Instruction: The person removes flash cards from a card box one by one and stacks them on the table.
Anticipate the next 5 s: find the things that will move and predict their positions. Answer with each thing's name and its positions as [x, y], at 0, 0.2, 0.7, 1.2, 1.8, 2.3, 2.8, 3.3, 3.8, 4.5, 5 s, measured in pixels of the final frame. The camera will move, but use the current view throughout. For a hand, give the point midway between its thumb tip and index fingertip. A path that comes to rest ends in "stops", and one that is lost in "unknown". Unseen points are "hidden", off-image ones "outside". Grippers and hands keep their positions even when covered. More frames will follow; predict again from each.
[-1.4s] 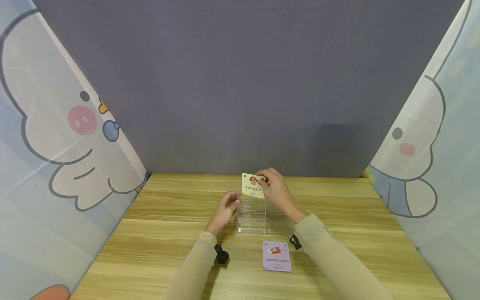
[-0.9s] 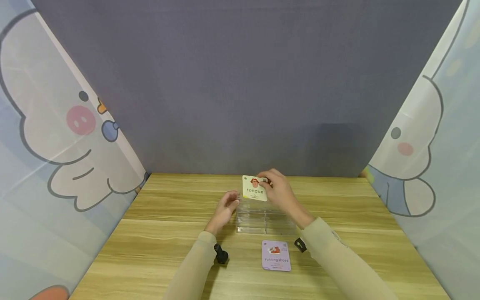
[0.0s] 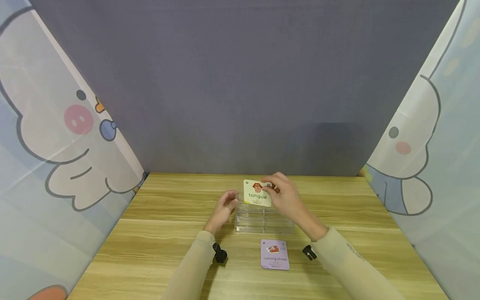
pale yellow tongue flash card: [257, 193] [258, 194] [265, 199] [269, 205] [273, 215] [274, 223] [277, 231] [277, 240] [277, 247] [275, 252] [274, 254]
right hand: [262, 187] [263, 188] [271, 193] [277, 199] [280, 209] [282, 217] [283, 225] [283, 234] [281, 240] [279, 246] [279, 251]

